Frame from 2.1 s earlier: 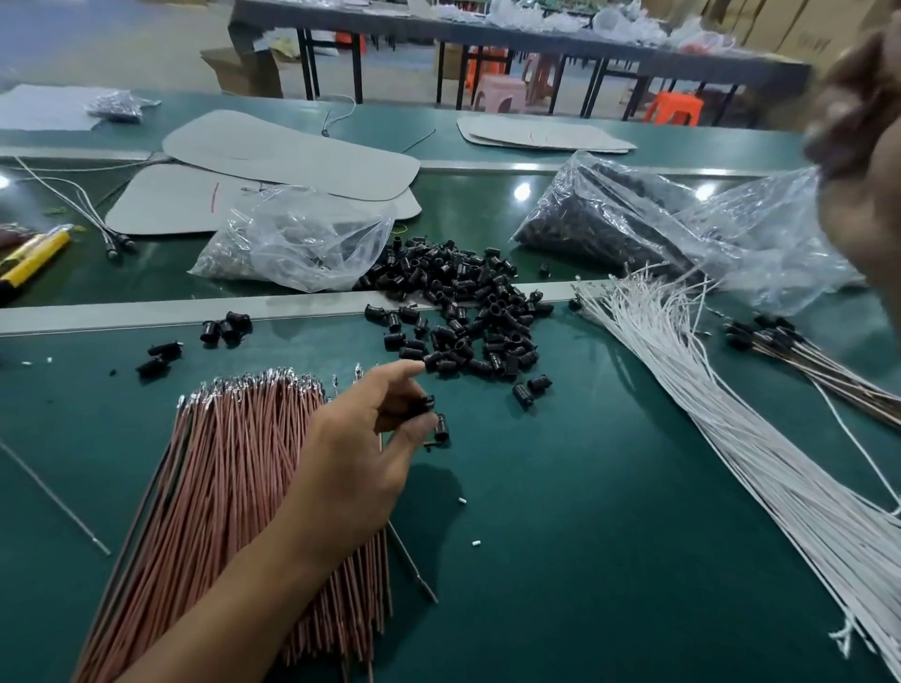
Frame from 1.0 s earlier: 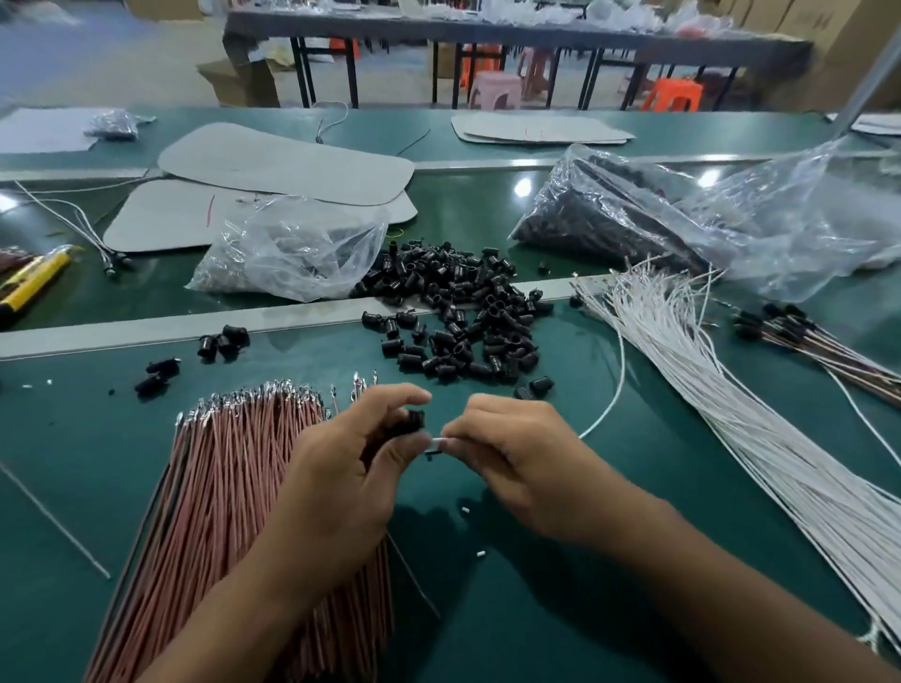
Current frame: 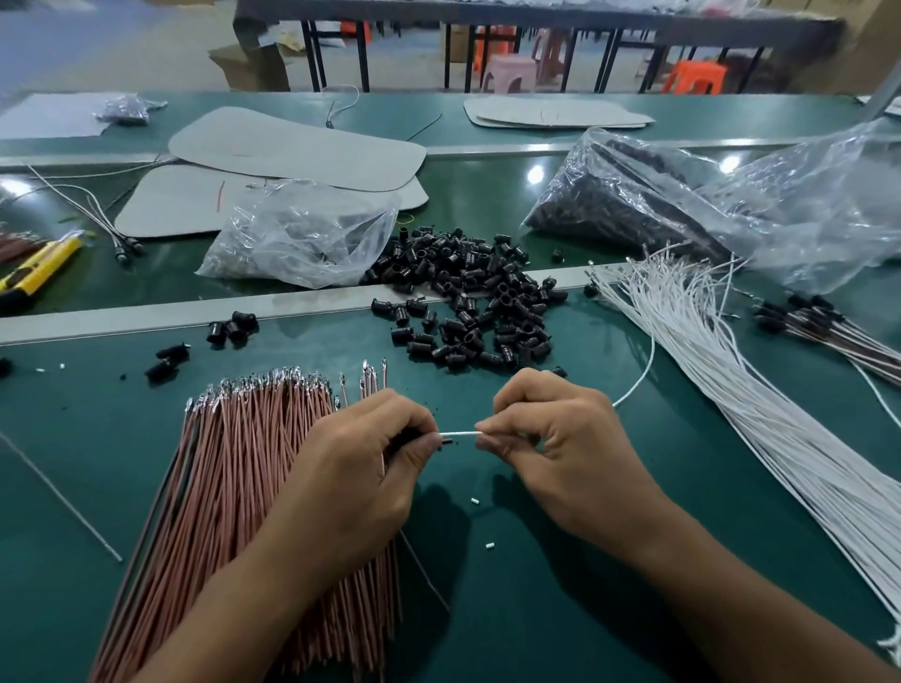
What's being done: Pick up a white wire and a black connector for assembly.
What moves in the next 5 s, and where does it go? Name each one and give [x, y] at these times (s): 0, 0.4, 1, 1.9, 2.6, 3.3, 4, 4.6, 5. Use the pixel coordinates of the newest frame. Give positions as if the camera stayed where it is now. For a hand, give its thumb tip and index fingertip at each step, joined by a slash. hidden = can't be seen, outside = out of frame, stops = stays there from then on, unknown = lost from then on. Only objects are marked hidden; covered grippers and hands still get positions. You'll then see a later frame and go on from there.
white wire: [619, 401] [669, 457] [654, 467] [657, 472] [646, 473] [649, 476] [470, 416] [382, 369] [398, 380]
black connector: [405, 438] [371, 383] [421, 409] [435, 413] [447, 435] [461, 425] [494, 409] [351, 384] [371, 391]
left hand: [437, 434]/[432, 448] [376, 397]/[391, 378] [427, 429]/[425, 401] [426, 419]/[443, 409] [451, 454]/[459, 428] [445, 441]/[456, 416] [309, 375]/[302, 351] [370, 397]/[381, 371] [379, 413]/[391, 377]
right hand: [478, 433]/[480, 437] [499, 412]/[501, 411] [488, 401]/[484, 414] [482, 417]/[482, 428] [469, 429]/[469, 429] [476, 418]/[467, 393] [500, 403]/[502, 400] [413, 554]/[397, 567] [521, 381]/[504, 397]

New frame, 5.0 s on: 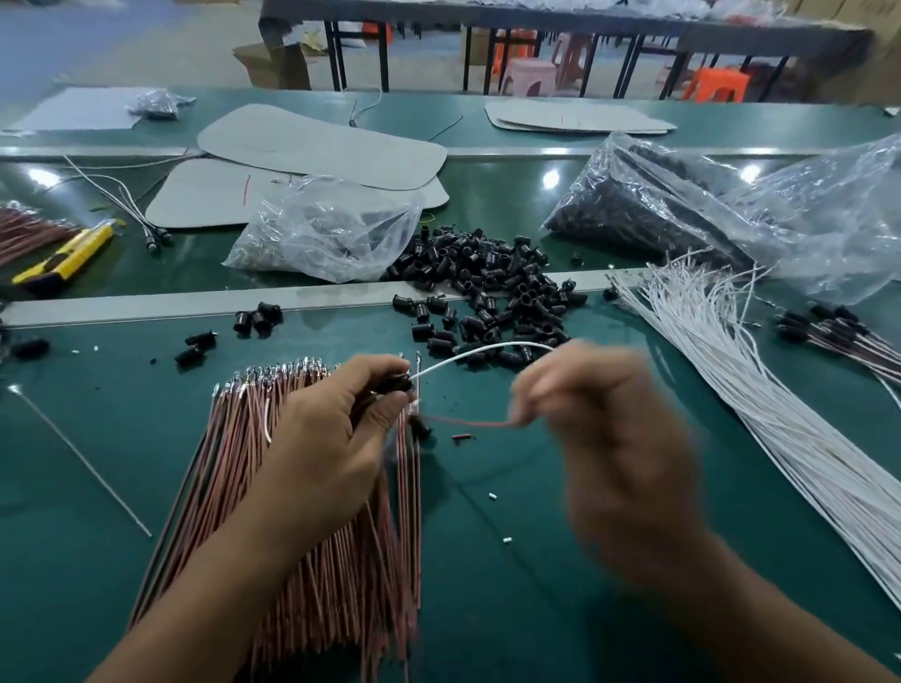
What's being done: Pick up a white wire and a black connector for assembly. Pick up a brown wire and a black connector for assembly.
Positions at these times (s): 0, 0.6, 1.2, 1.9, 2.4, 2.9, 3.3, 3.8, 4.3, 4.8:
white wire: [420, 373] [444, 406] [447, 406] [454, 410] [456, 412] [464, 422] [477, 423] [441, 401] [450, 412] [455, 430]
black connector: [393, 383] [424, 401] [425, 404] [432, 410] [436, 413] [443, 429] [459, 428] [496, 391] [499, 401] [479, 422]
brown wire with metal terminal: [465, 421] [471, 400] [541, 418] [534, 421] [526, 419] [518, 428] [518, 421] [471, 389] [464, 404] [455, 425]
left hand: [400, 405]/[413, 370] [424, 417]/[445, 391] [429, 421]/[443, 390] [439, 426]/[451, 398] [436, 422]/[454, 402] [454, 451]/[449, 421] [440, 437]/[453, 423] [400, 395]/[410, 403] [415, 409]/[406, 361] [446, 434]/[454, 431]
right hand: [549, 374]/[531, 389] [480, 389]/[482, 389] [482, 400]/[484, 403] [476, 403]/[478, 405] [471, 409]/[472, 408] [463, 432]/[459, 404] [477, 430]/[470, 403] [493, 393]/[487, 382] [508, 399]/[490, 376] [497, 414]/[496, 412]

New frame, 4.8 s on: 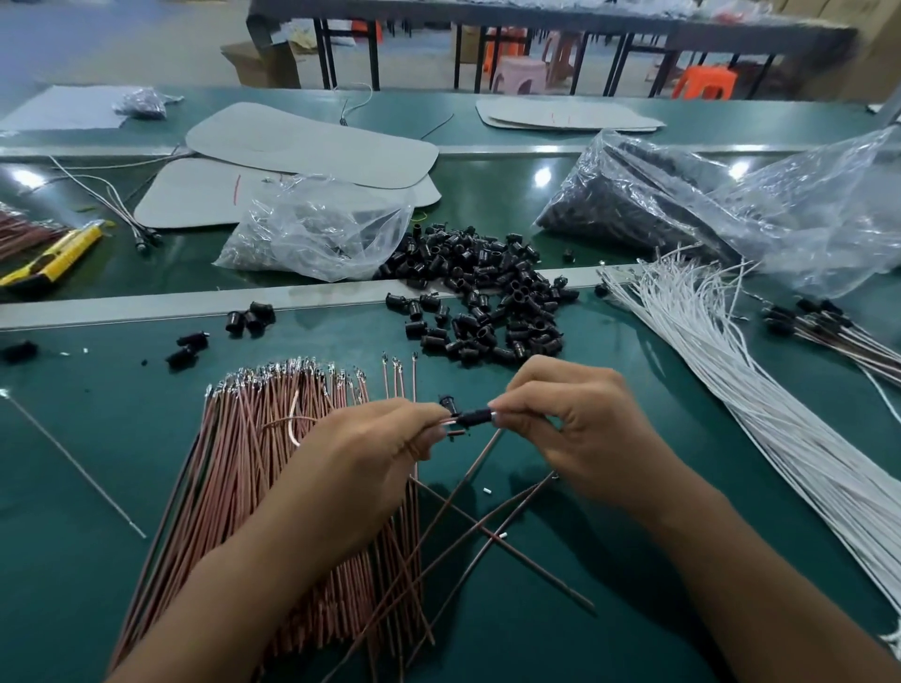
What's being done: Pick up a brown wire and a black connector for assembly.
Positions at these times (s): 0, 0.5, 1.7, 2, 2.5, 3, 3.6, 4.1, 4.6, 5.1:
white wire: [450, 427] [447, 427] [465, 426] [447, 406] [471, 420] [442, 418] [258, 459] [231, 471] [210, 482] [195, 480]
black connector: [474, 418] [475, 424] [447, 429] [412, 413] [445, 423] [472, 413] [493, 417] [446, 419] [444, 429] [429, 428]
brown wire with metal terminal: [450, 421] [442, 426] [472, 424] [468, 400] [471, 415] [444, 414] [435, 419] [263, 468] [266, 476] [271, 474]
left hand: [442, 430]/[450, 427] [462, 426]/[457, 380] [468, 439]/[463, 426] [431, 422]/[426, 409] [426, 437]/[435, 432] [433, 424]/[431, 431] [412, 441]/[423, 441] [431, 418]/[428, 435] [469, 447]/[463, 414] [451, 437]/[449, 423]
right hand: [492, 410]/[491, 408] [475, 430]/[466, 405] [478, 424]/[474, 420] [525, 390]/[523, 396] [462, 441]/[492, 330] [454, 406]/[472, 408] [467, 424]/[455, 381] [475, 422]/[465, 382] [469, 422]/[458, 414] [464, 424]/[459, 423]

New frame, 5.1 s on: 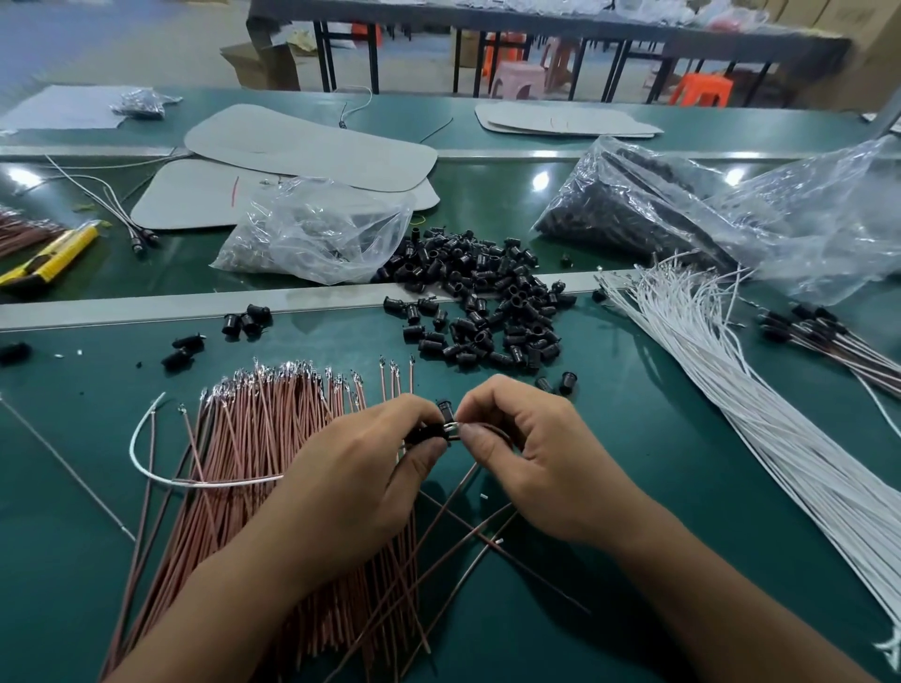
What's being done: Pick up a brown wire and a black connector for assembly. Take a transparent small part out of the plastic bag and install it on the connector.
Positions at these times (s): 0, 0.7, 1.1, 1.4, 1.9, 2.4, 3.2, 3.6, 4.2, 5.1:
white wire: [190, 484] [153, 497] [151, 503] [158, 496] [145, 496] [147, 499] [139, 498] [134, 500] [129, 495] [172, 499]
black connector: [427, 432] [423, 426] [427, 428] [430, 428] [424, 427] [419, 432] hidden hidden [386, 406] [401, 423]
small transparent bulb: hidden hidden hidden hidden hidden hidden hidden hidden [451, 310] [447, 401]
left hand: [449, 442]/[447, 428] [441, 433]/[443, 415] [445, 436]/[447, 419] [450, 437]/[451, 423] [444, 420]/[446, 423] [448, 421]/[447, 425] [434, 409]/[440, 406] [416, 397]/[427, 401] [416, 393]/[428, 412] [434, 410]/[442, 415]
right hand: [462, 428]/[457, 427] [466, 433]/[462, 398] [454, 431]/[445, 412] [462, 418]/[456, 422] [462, 419]/[454, 418] [446, 305]/[431, 301] [343, 254]/[339, 261] [357, 257]/[355, 270] [451, 344]/[446, 350] [457, 406]/[447, 391]

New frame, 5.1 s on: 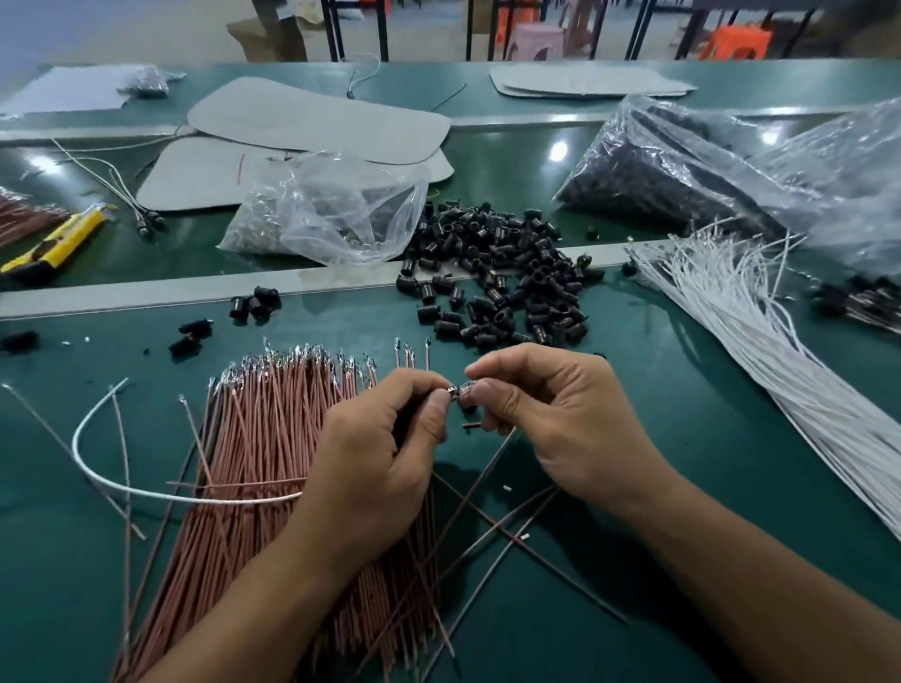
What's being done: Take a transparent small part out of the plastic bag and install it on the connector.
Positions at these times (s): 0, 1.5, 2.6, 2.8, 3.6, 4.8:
white wire: [169, 497] [197, 496] [233, 526] [236, 525] [250, 531] [252, 543]
black connector: [414, 411] hidden [427, 432] [429, 434] [430, 430] [435, 424]
brown wire with metal terminal: [286, 482] [290, 489] [411, 475] [413, 476] [414, 473] [420, 472]
small transparent bulb: [465, 387] [458, 369] [460, 363] [464, 366] [455, 358] [451, 351]
left hand: [450, 397]/[459, 402] [447, 386]/[460, 387] [442, 389]/[454, 375] [446, 393]/[459, 379] [438, 385]/[454, 373] [436, 383]/[446, 368]
right hand: [475, 393]/[464, 376] [454, 385]/[452, 349] [451, 399]/[449, 391] [458, 403]/[455, 397] [458, 393]/[455, 387] [444, 400]/[446, 392]

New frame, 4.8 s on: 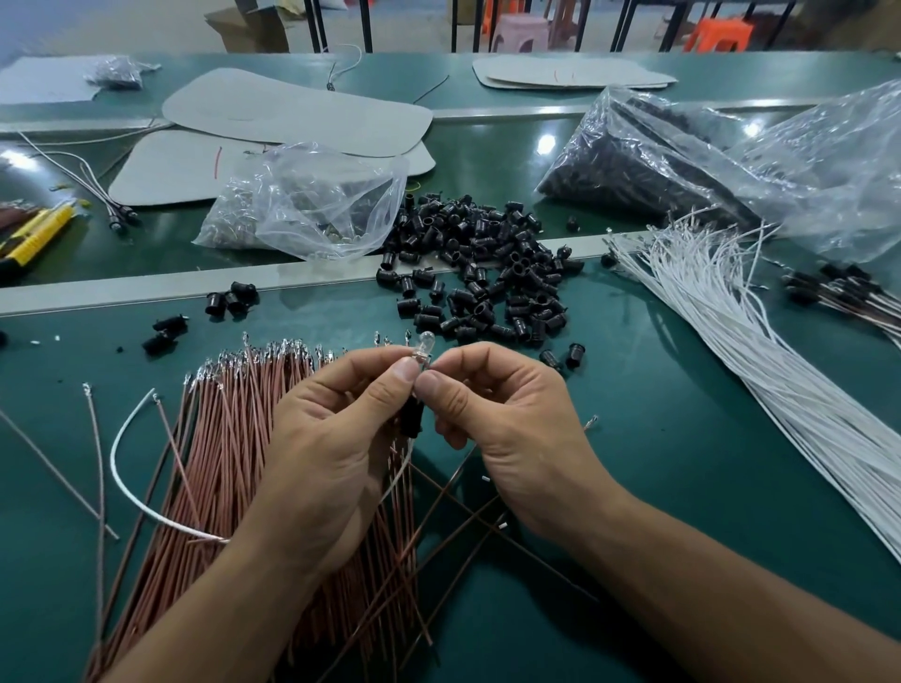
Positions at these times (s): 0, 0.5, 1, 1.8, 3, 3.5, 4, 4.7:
white wire: [222, 539] [358, 549] [325, 597] [319, 606] [269, 631] [275, 608] [104, 643] [117, 642]
black connector: [410, 417] [418, 417] [421, 417] [430, 418] [405, 453] hidden hidden hidden
brown wire with metal terminal: [394, 465] hidden hidden hidden hidden [419, 399] stops
small transparent bulb: [425, 344] [414, 342] [425, 346] [424, 347] [437, 392] stops
left hand: [410, 376]/[420, 361] [407, 372]/[423, 364] [419, 381]/[423, 361] [419, 381]/[424, 361] [444, 412]/[451, 411] stops
right hand: [419, 393]/[422, 385] [423, 381]/[420, 381] [431, 378]/[414, 363] [437, 375]/[424, 357] [440, 402]/[430, 376] [448, 399]/[435, 375] [445, 395]/[432, 373] [454, 399]/[446, 379]

